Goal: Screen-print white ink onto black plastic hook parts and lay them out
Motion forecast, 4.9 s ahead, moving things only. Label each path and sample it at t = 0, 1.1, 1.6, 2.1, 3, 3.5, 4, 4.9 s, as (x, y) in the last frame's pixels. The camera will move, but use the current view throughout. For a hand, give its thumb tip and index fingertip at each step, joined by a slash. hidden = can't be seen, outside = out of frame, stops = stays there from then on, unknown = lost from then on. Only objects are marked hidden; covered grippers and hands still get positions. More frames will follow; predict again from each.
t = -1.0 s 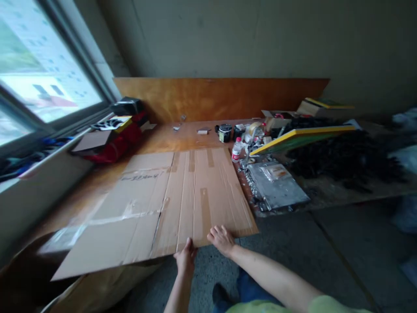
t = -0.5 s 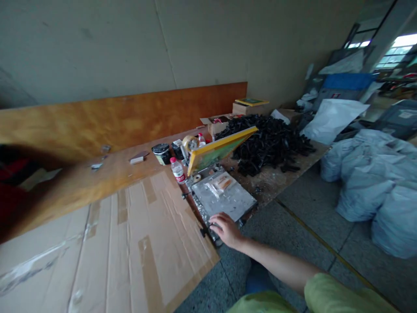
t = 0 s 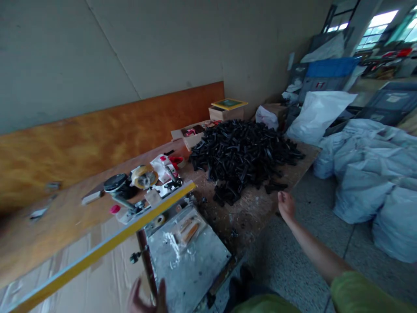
yellow-edged printing screen frame: (104, 246) (104, 246) (104, 246) (104, 246) (104, 246) (104, 246) (104, 246) (159, 257)
bunch of black plastic hooks: (235, 178) (244, 172) (233, 171) (242, 180) (236, 178) (222, 187) stops
black plastic hook part: hidden hidden hidden hidden (247, 158) (196, 208) (178, 232) hidden
left hand: (171, 271)/(159, 262) (261, 182)/(260, 181) (248, 181)/(248, 178) (239, 194)/(224, 187) (230, 201)/(219, 193) (166, 275)/(163, 271) (142, 281)/(143, 277) (111, 293)/(130, 276)
right hand: (279, 192)/(278, 192) (256, 162)/(257, 162) (237, 164)/(235, 162) (260, 175)/(261, 166) (247, 161)/(242, 157) (193, 202)/(195, 198) (182, 234)/(178, 224) unknown

